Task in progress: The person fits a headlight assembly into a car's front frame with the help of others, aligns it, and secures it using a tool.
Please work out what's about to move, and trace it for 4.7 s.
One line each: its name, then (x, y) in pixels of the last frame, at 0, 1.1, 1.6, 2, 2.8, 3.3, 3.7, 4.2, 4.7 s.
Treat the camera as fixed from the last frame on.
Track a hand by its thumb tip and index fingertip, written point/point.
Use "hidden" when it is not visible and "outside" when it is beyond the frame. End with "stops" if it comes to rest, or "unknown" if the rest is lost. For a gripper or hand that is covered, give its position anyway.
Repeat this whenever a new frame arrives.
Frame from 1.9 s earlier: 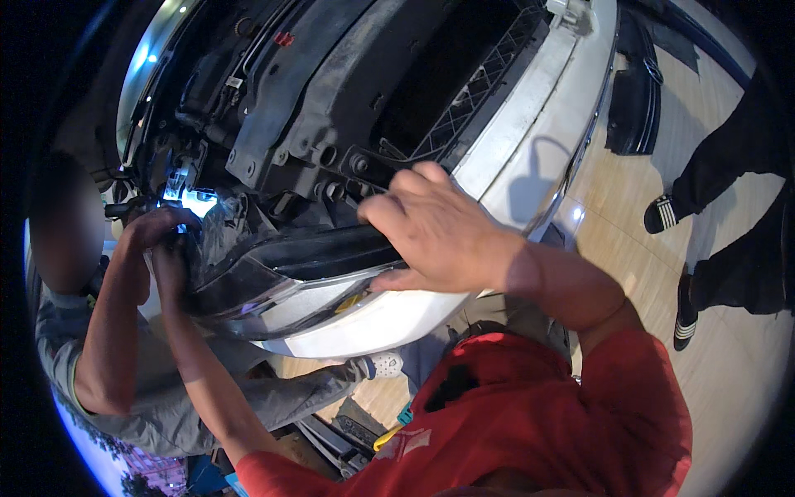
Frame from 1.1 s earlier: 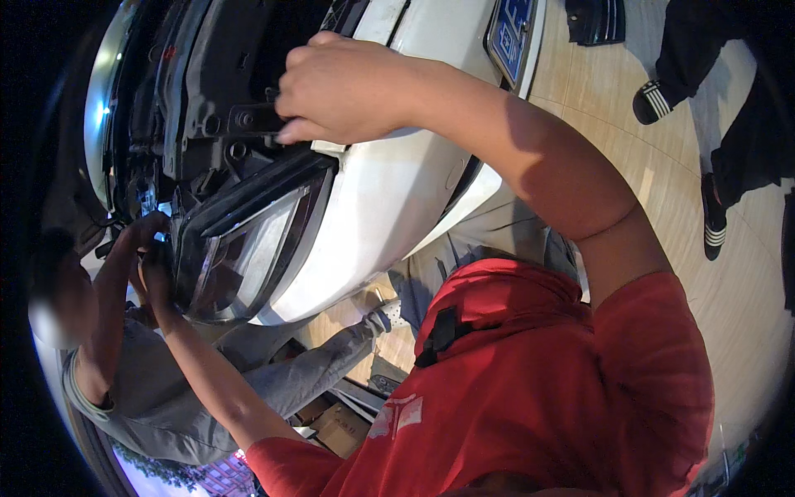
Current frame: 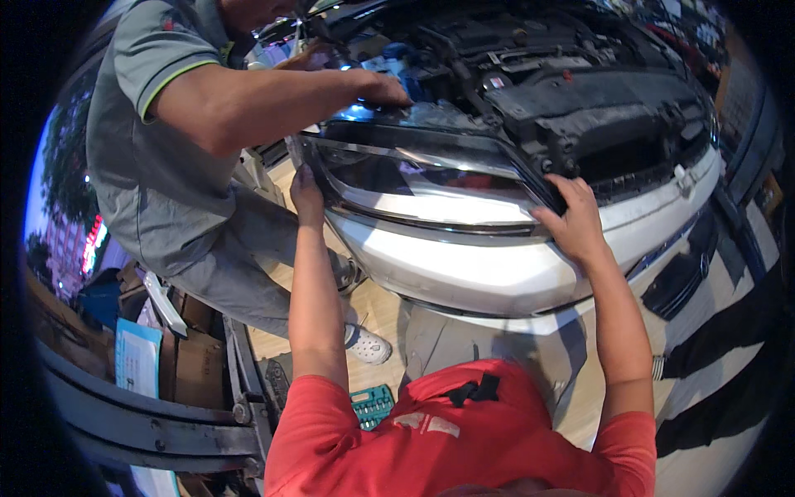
car headlight assembly: (416, 174) (431, 176) (437, 172) (484, 193) (489, 186) (479, 172) (481, 169) (462, 167) (444, 175)
left hand: (308, 165)/(315, 164) (293, 155)/(289, 157) (322, 151)/(322, 146) (506, 252)/(498, 185) unknown
right hand: (536, 212)/(552, 178) (528, 212)/(546, 186) (516, 210)/(541, 186) (532, 178)/(551, 177) (544, 178)/(535, 173) (512, 240)/(550, 197) (512, 247)/(545, 201) (519, 245)/(552, 198) (525, 253)/(558, 202)

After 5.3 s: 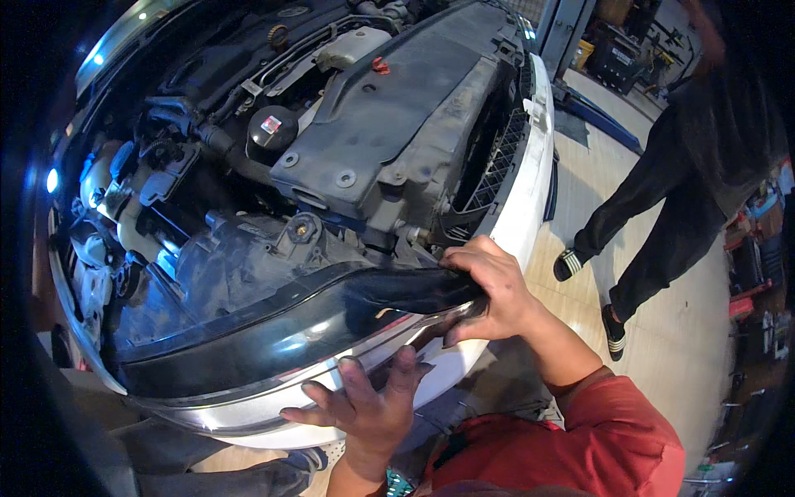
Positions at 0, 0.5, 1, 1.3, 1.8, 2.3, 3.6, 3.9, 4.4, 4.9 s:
car headlight assembly: (298, 329) (295, 331) (301, 331) (307, 337) (364, 330) (410, 314) (266, 342) (279, 343) (306, 339) (306, 341)
small metal bolt: hidden hidden hidden hidden hidden hidden hidden (144, 91) (416, 110) (409, 98)
right hand: (448, 346)/(450, 260) (445, 343)/(448, 262) (437, 343)/(435, 259) (437, 345)/(433, 262) (427, 346)/(427, 271) (462, 320)/(457, 300) (232, 99)/(206, 76) (164, 101)/(152, 71) (432, 126)/(406, 113) (422, 106)/(403, 101)

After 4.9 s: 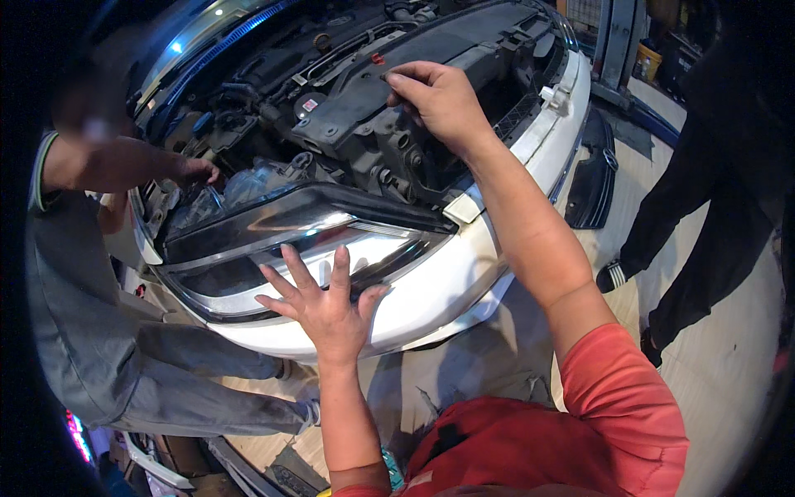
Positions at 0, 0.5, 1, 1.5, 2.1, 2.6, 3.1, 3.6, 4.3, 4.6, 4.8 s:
car headlight assembly: (292, 245) (283, 244) (299, 245) (293, 246) (275, 262) (334, 257) (338, 241) (333, 240) (307, 239) (294, 240) (292, 242)
small metal bolt: (384, 77) (381, 77) (395, 78) (344, 68) (246, 156) (348, 228) (440, 194) (411, 188) (376, 182) (391, 180) (387, 175)
left hand: (388, 288)/(345, 245) (384, 288)/(346, 244) (387, 287)/(345, 242) (386, 287)/(344, 240) (386, 286)/(350, 241) (368, 282)/(333, 241) (366, 287)/(310, 242) (364, 287)/(305, 241) (376, 287)/(335, 243) (386, 288)/(342, 242) (389, 288)/(346, 242)
right hand: (389, 81)/(384, 81) (385, 79)/(381, 77) (399, 78)/(392, 84) (349, 75)/(346, 74) (247, 142)/(239, 174) (372, 234)/(322, 196) (449, 203)/(451, 187) (434, 206)/(430, 198) (385, 187)/(400, 181) (393, 186)/(401, 178) (391, 182)/(402, 176)

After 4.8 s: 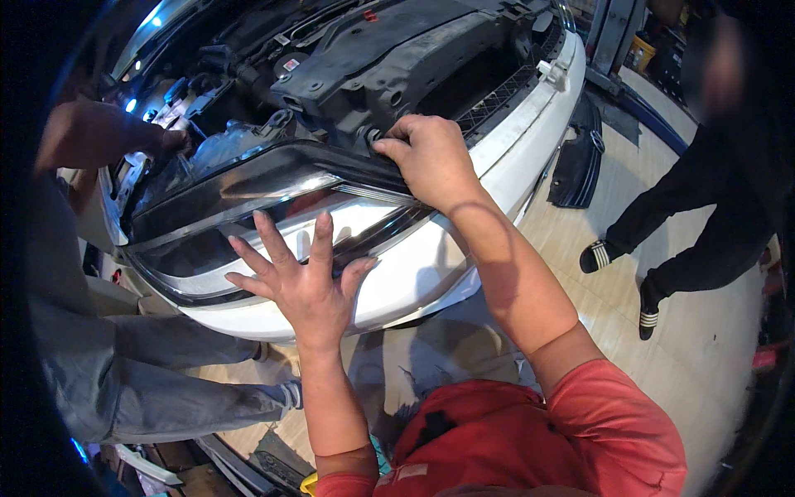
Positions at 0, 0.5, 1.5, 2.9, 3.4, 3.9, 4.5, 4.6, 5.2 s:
left hand: (375, 262)/(328, 210) (371, 260)/(331, 210) (371, 259)/(335, 210) (371, 260)/(340, 211) (370, 260)/(331, 209) (356, 256)/(321, 208) (363, 256)/(318, 209) (363, 255)/(318, 210) (368, 260)/(324, 210)

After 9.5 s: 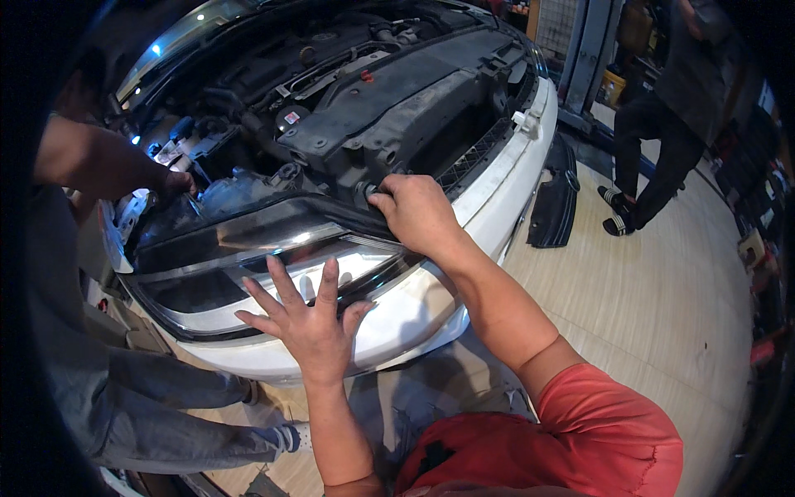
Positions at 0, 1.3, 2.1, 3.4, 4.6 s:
small metal bolt: (371, 191) (371, 190) (371, 189) (368, 189) (347, 186)
right hand: (374, 197)/(387, 196) (374, 197)/(389, 196) (374, 197)/(388, 199) (376, 202)/(382, 187) (251, 316)/(236, 262)

